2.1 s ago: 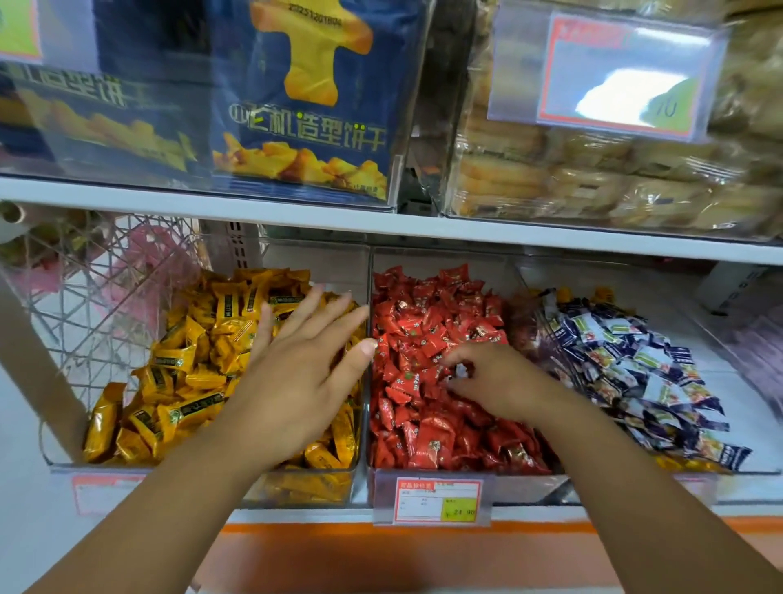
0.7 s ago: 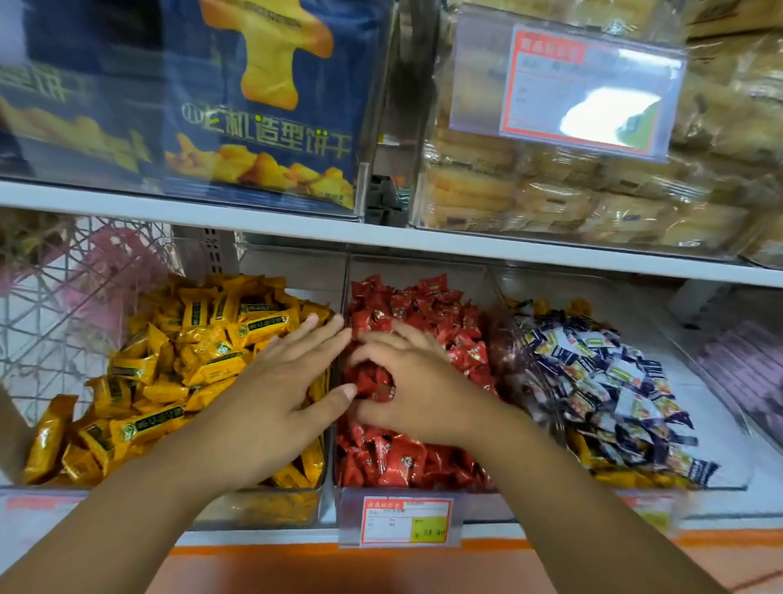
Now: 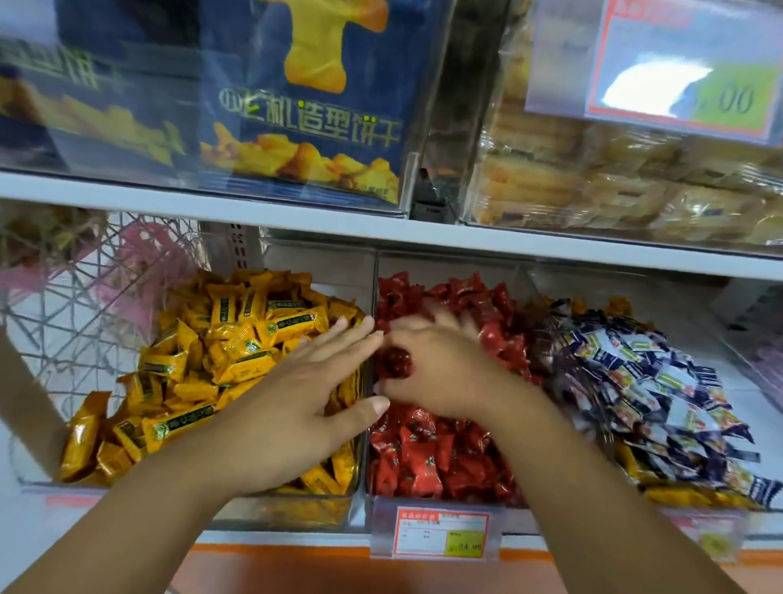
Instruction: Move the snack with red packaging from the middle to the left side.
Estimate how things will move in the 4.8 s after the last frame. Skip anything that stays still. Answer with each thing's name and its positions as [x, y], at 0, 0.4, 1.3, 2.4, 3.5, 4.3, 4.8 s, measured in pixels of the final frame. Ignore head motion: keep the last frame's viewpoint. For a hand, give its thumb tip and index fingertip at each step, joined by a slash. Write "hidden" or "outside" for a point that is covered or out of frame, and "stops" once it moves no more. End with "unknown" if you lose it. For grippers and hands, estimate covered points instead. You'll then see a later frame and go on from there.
yellow wrapped candy: hidden hidden hidden [435, 366] [414, 361] [418, 365] [358, 302]
left hand: [393, 396]/[398, 325] [387, 408]/[400, 324] [390, 403]/[396, 319] [394, 406]/[394, 322] [339, 326]/[337, 285] [356, 343]/[350, 299] [355, 302]/[356, 279]
right hand: [374, 387]/[373, 334] [429, 392]/[428, 369] [405, 374]/[407, 303] [451, 391]/[446, 324] [420, 361]/[415, 340] [408, 375]/[411, 347] [414, 335]/[406, 298]

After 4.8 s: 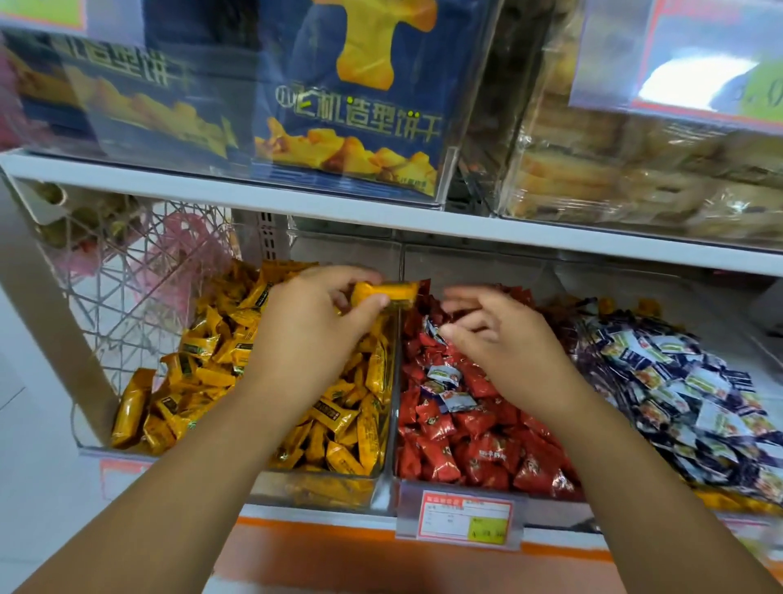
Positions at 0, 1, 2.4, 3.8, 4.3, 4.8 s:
yellow wrapped candy: [385, 293] [322, 324] stops
white and navy wrapped candy: [458, 400] [439, 388] [446, 320] [659, 343] hidden hidden
left hand: [383, 293]/[384, 271] [419, 359]/[418, 297] [420, 356]/[419, 295] [412, 367]/[412, 304] [420, 378]/[424, 309] [419, 374]/[417, 304]
right hand: [439, 327]/[432, 291] [430, 391]/[416, 370] [430, 327]/[424, 306] [634, 335]/[636, 320] [598, 325]/[589, 308] [506, 384]/[483, 367]

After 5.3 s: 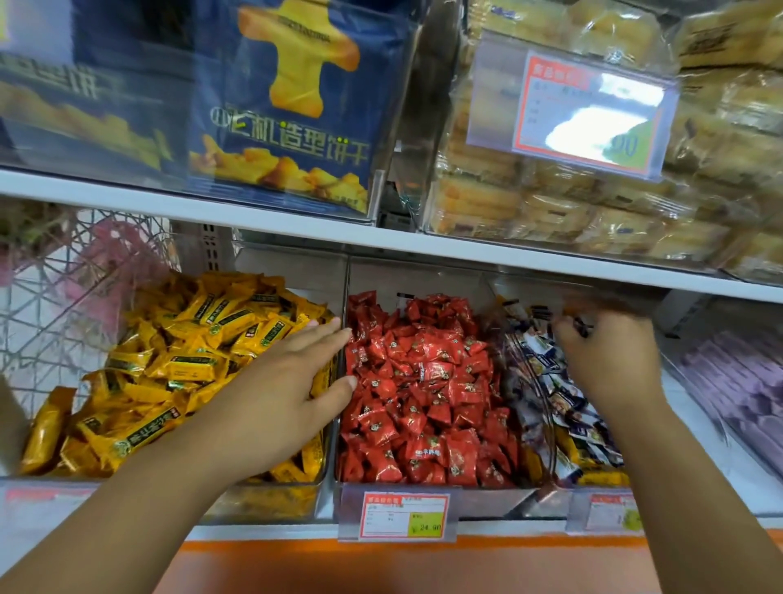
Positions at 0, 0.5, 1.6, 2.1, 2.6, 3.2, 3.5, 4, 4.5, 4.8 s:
white and navy wrapped candy: [405, 298] [409, 295] [539, 296] hidden hidden hidden hidden hidden hidden hidden
yellow wrapped candy: hidden hidden hidden hidden hidden [453, 326] [438, 368] [426, 335] [378, 341] [271, 318]
white and navy wrapped candy: hidden hidden hidden hidden hidden [411, 354] [411, 354] [411, 354] [397, 364] [391, 369]
left hand: [360, 371]/[359, 309] [361, 369]/[364, 304] [359, 372]/[360, 309] [359, 377]/[362, 314] [357, 378]/[363, 313] [358, 371]/[359, 312] [360, 377]/[361, 316] [362, 376]/[360, 314] [374, 354]/[381, 311] [297, 320]/[286, 285]
right hand: [567, 314]/[574, 333] [405, 299]/[407, 283] [534, 311]/[530, 290] [404, 344]/[439, 320] [422, 322]/[447, 291] [416, 331]/[429, 287] [413, 374]/[420, 339] [423, 346]/[422, 324] [388, 358]/[392, 316] [397, 379]/[388, 358]

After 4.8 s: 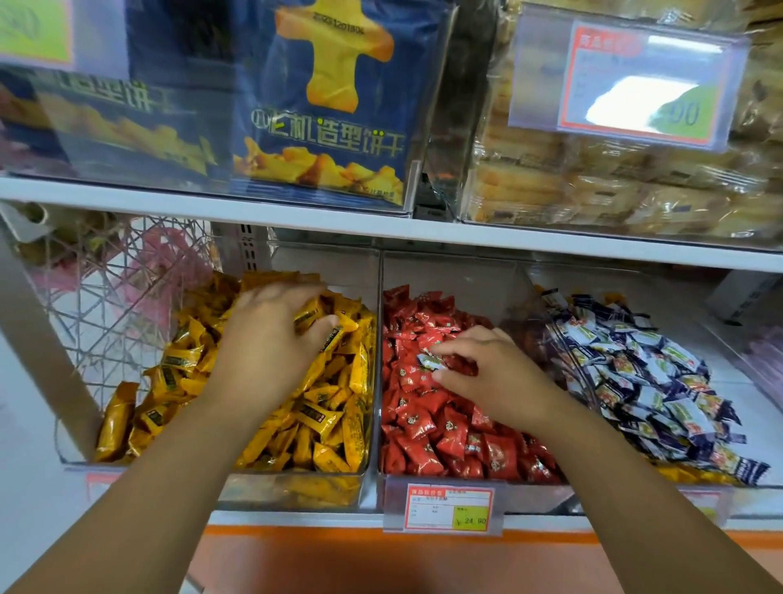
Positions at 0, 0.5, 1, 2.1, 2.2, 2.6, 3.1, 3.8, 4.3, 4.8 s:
white and navy wrapped candy: [431, 361] [584, 290] hidden hidden hidden hidden hidden hidden hidden hidden
white and navy wrapped candy: hidden hidden hidden [472, 328] [469, 328] [461, 362] [459, 363] hidden hidden hidden
left hand: [335, 315]/[322, 281] [403, 356]/[397, 299] [403, 360]/[396, 302] [400, 354]/[400, 298] [400, 353]/[398, 297] [405, 354]/[396, 298] [410, 366]/[393, 301] [418, 375]/[403, 305] [407, 395]/[405, 310] [414, 379]/[405, 315]
right hand: [434, 371]/[424, 351] [567, 290]/[556, 306] [396, 413]/[402, 341] [442, 340]/[450, 293] [437, 341]/[443, 288] [442, 370]/[457, 287] [461, 366]/[459, 353] [478, 307]/[481, 313] [434, 317]/[454, 309] [433, 314]/[443, 311]

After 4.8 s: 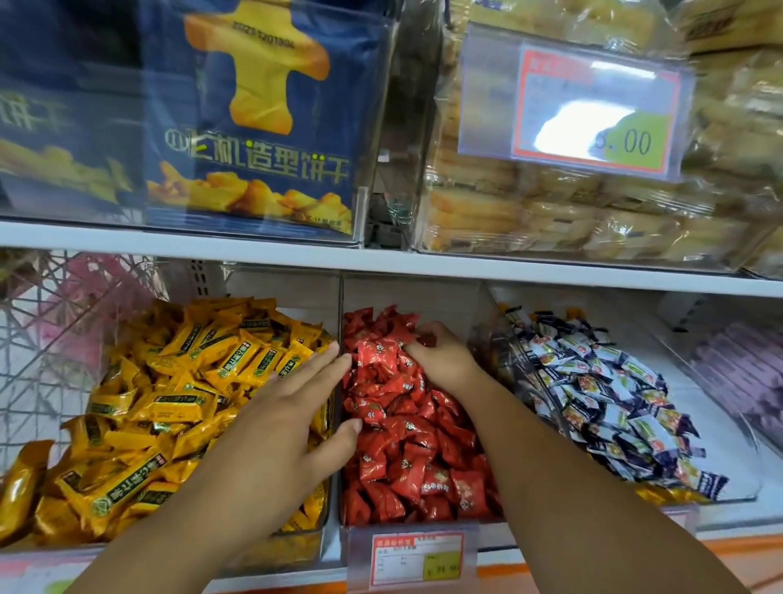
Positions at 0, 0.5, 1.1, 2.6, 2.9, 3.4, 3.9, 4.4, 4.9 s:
yellow wrapped candy: hidden hidden hidden [415, 369] [415, 369] [394, 379] [274, 346] hidden hidden
pair of yellow wrapped candies: hidden hidden hidden [414, 398] [416, 401] [428, 385] [411, 374] [400, 354] [283, 339]
left hand: [376, 420]/[366, 346] [366, 435]/[356, 335] [368, 418]/[358, 338] [377, 422]/[360, 336] [396, 417]/[378, 345] [405, 389]/[407, 393] [255, 332]/[256, 325] [343, 365]/[344, 306] [292, 348]/[289, 305]
right hand: [399, 337]/[410, 333] [387, 383]/[391, 353] [432, 353]/[449, 321] [397, 421]/[409, 337] [419, 382]/[415, 352] [423, 389]/[413, 358] [416, 364]/[405, 349] [395, 362]/[386, 329] [414, 338]/[395, 326]

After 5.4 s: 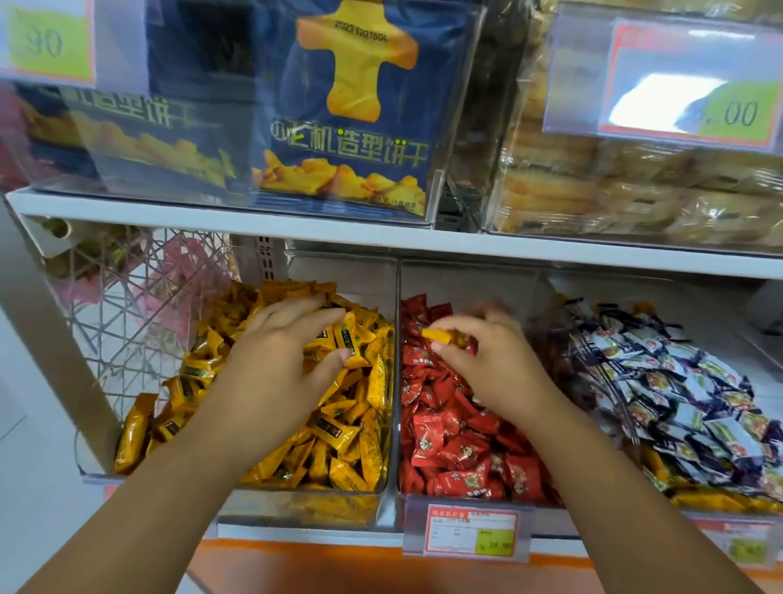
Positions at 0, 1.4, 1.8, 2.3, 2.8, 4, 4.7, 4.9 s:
white and navy wrapped candy: hidden [511, 377] [514, 350] [631, 339] hidden hidden hidden hidden
left hand: [347, 349]/[347, 299] [424, 395]/[418, 323] [418, 393]/[418, 325] [433, 391]/[425, 318] [429, 386]/[420, 318] [439, 374]/[424, 319] [421, 385]/[425, 329] [418, 386]/[422, 331]
right hand: [434, 343]/[424, 327] [519, 385]/[504, 369] [510, 340]/[491, 325] [613, 329]/[605, 305] [518, 390]/[508, 370] [485, 412]/[467, 371] [405, 403]/[401, 340] [440, 386]/[443, 340]

